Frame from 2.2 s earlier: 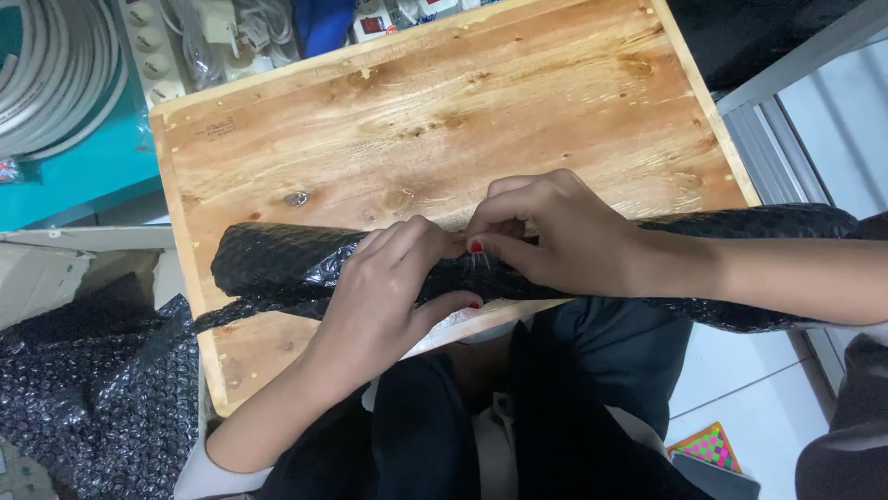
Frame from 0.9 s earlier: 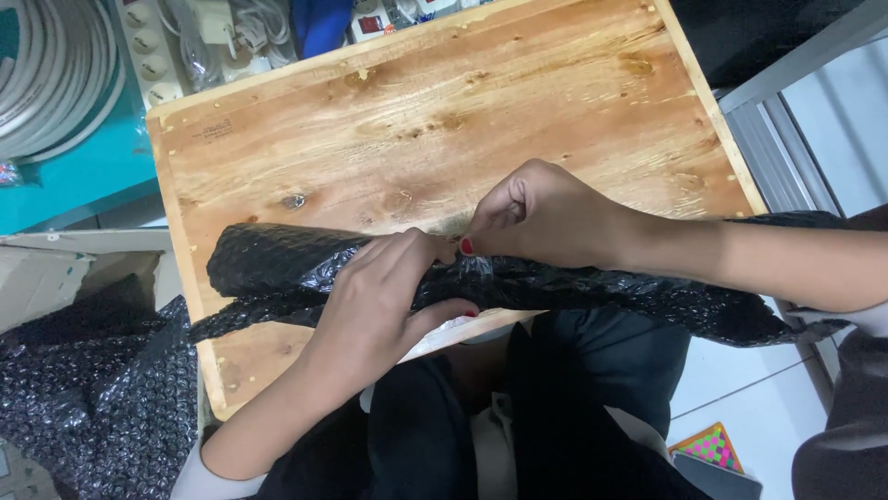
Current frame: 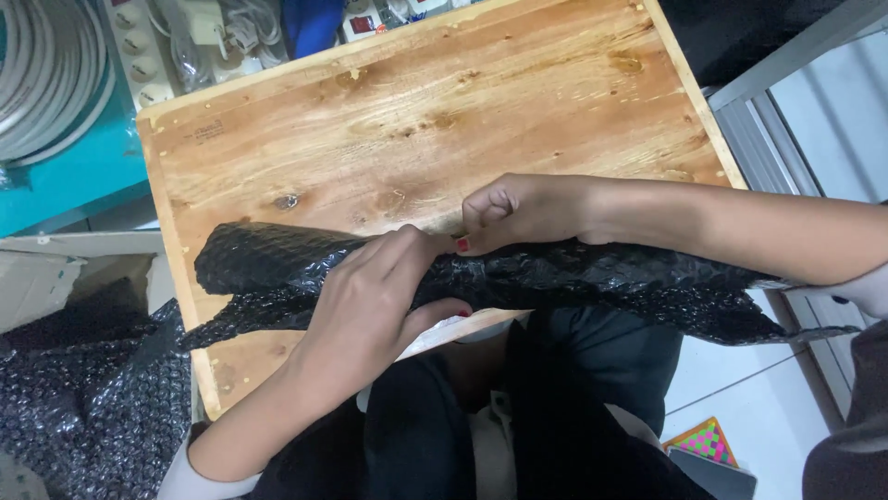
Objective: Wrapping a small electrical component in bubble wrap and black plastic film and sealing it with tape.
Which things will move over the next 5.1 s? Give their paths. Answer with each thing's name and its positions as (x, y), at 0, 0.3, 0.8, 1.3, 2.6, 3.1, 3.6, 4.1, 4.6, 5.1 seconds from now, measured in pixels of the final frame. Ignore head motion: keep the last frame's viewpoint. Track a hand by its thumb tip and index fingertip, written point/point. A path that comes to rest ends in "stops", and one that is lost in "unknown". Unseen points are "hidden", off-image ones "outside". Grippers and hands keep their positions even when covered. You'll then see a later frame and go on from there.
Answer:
black bubble-wrap package: (499, 275) (501, 272) (505, 269) (499, 274) (470, 209) (461, 200) (449, 207) (437, 190) (438, 197) (446, 196)
left hand: (472, 305)/(445, 255) (471, 299)/(449, 247) (476, 306)/(472, 240) (487, 308)/(468, 242) (424, 144)/(414, 89) (415, 106)/(415, 76) (408, 105)/(416, 77) (333, 80)/(302, 66) (315, 79)/(288, 28) (314, 131)/(265, 95)
right hand: (458, 249)/(485, 251) (455, 239)/(475, 243) (463, 228)/(478, 229) (520, 284)/(518, 247) (543, 244)/(527, 205) (376, 275)/(391, 168) (421, 332)/(409, 312) (484, 361)/(499, 358) (508, 364)/(513, 395) (569, 435)/(578, 433)

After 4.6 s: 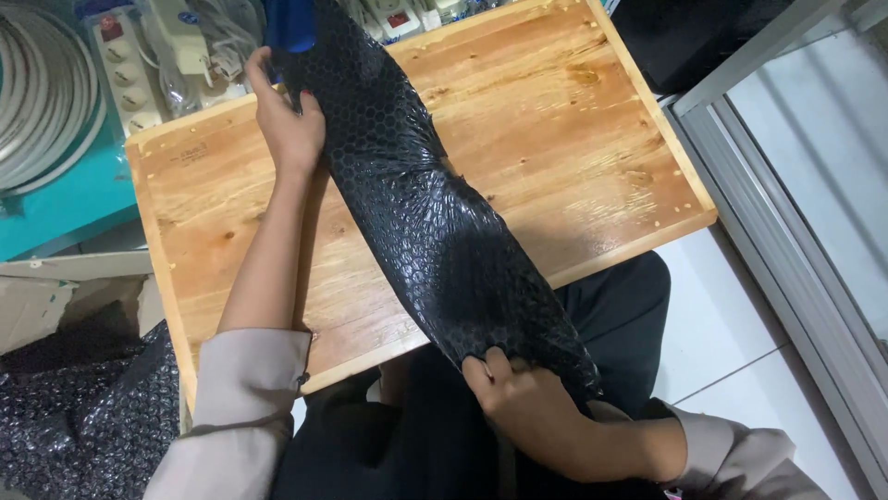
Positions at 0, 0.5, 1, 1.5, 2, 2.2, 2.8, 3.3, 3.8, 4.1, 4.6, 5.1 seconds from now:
black bubble-wrap package: (416, 201) (421, 199) (422, 200) (430, 220) (427, 218) (428, 220) (424, 203) (409, 201) stops
left hand: (298, 96)/(271, 50) (296, 143)/(249, 112) (404, 311)/(416, 233) (399, 173)/(369, 123) (405, 175)/(370, 123) (406, 178)/(368, 123) (365, 213)/(381, 153) (402, 324)/(428, 295) (399, 318)/(425, 298) (405, 309)/(417, 298) (396, 307)/(416, 296) (389, 301)/(402, 292)
right hand: (489, 359)/(494, 388) (543, 420)/(553, 420) (544, 186)/(467, 163) (396, 161)/(393, 97) (397, 165)/(397, 102) (398, 168)/(398, 104) (498, 200)/(467, 145) (492, 298)/(450, 292) (533, 306)/(467, 288) (515, 305)/(465, 291) (518, 281)/(476, 287) (501, 260)/(475, 246)

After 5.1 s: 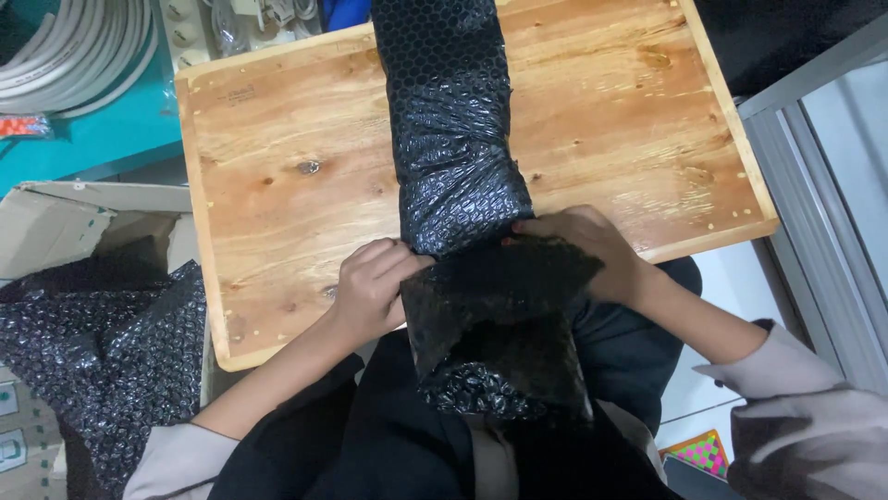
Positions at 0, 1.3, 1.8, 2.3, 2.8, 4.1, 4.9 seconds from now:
black bubble-wrap package: (458, 181) (464, 172) (459, 164) (470, 139) (475, 128) (473, 124) (482, 115)
left hand: (422, 274)/(435, 267) (416, 252)/(427, 254) (413, 231)/(419, 228) (419, 211)/(423, 185) (428, 177)/(426, 200) (428, 243)/(403, 134) (515, 150)/(492, 58)
right hand: (541, 248)/(514, 231) (570, 251)/(512, 233) (522, 227)/(506, 232) (537, 191)/(528, 217) (567, 169)/(542, 187) (553, 156)/(537, 153) (531, 218)/(546, 195)

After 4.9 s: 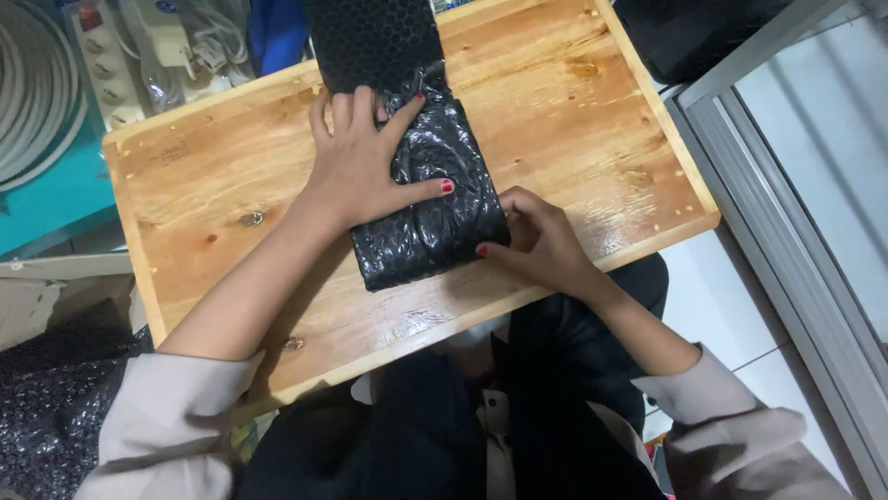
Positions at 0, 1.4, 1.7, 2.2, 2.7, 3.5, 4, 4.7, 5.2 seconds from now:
left hand: (450, 185)/(418, 93) (393, 240)/(361, 240) (344, 225)/(369, 238) (363, 185)/(340, 178) (330, 164)/(321, 132) (359, 144)/(367, 126) (417, 133)/(391, 149) (415, 141)/(398, 111) (401, 147)/(386, 132)
right hand: (476, 248)/(487, 224) (429, 155)/(372, 110) (415, 157)/(380, 117) (394, 169)/(375, 133) (460, 114)/(462, 97) (484, 98)/(475, 88) (486, 95)/(472, 94) (426, 130)/(437, 123) (431, 129)/(443, 119)

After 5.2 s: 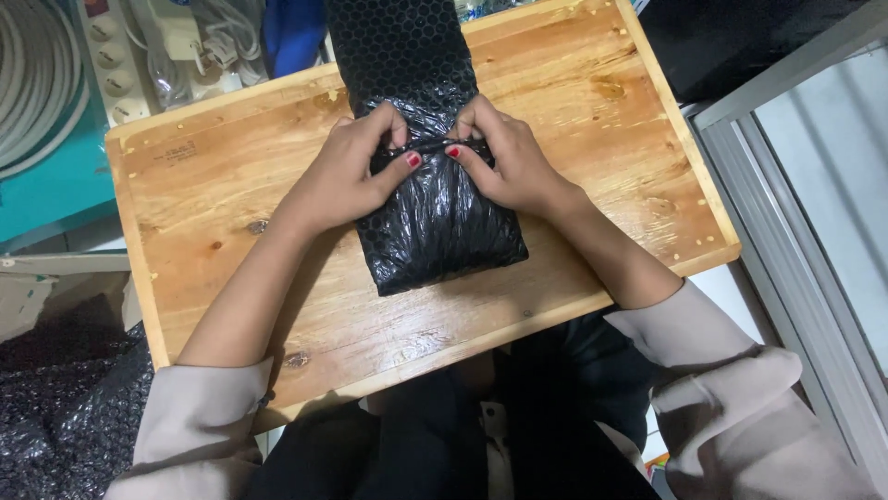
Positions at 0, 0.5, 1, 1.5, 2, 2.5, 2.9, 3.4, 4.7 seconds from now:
black bubble-wrap package: (430, 160) (428, 159) (428, 158) (419, 139) (409, 142) (413, 145) (411, 144) (431, 150) (436, 145)
piece of clear tape: hidden hidden hidden hidden hidden outside outside (374, 61) (422, 145)
left hand: (418, 164)/(403, 148) (421, 158)/(413, 139) (515, 258)/(448, 155) (518, 271)/(449, 153) (508, 258)/(457, 156) (519, 271)/(453, 158) (500, 251)/(453, 156) (476, 286)/(449, 155) (509, 278)/(466, 164)
right hand: (449, 147)/(462, 138) (446, 140)/(424, 132) (447, 136)/(422, 122) (436, 88)/(405, 62) outside outside outside (363, 25)/(366, 44) (431, 167)/(446, 123)

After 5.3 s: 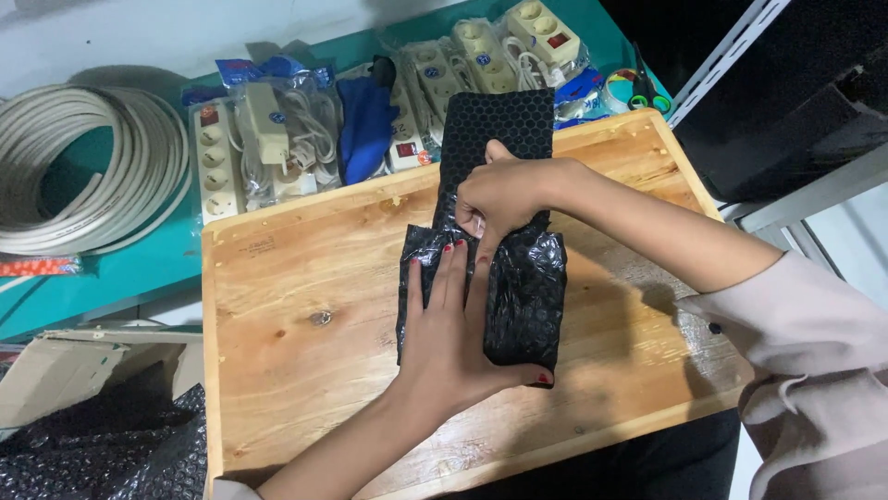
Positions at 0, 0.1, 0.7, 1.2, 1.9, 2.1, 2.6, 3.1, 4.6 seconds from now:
black bubble-wrap package: (493, 247) (492, 246) (486, 245) (481, 244) (485, 244) (492, 245) (489, 247) (481, 245) (473, 298)
left hand: (549, 381)/(484, 255) (547, 379)/(485, 258) (547, 378)/(480, 262) (550, 373)/(484, 260) (539, 353)/(470, 245) (531, 328)/(487, 237) (455, 248)/(407, 203) (451, 200)/(430, 206) (444, 238)/(444, 220)
right hand: (479, 274)/(498, 235) (479, 271)/(496, 236) (485, 205)/(493, 210) (490, 347)/(452, 258) (507, 287)/(486, 203) (540, 272)/(505, 192) (565, 281)/(567, 228) (565, 185)/(555, 194) (478, 224)/(478, 213)

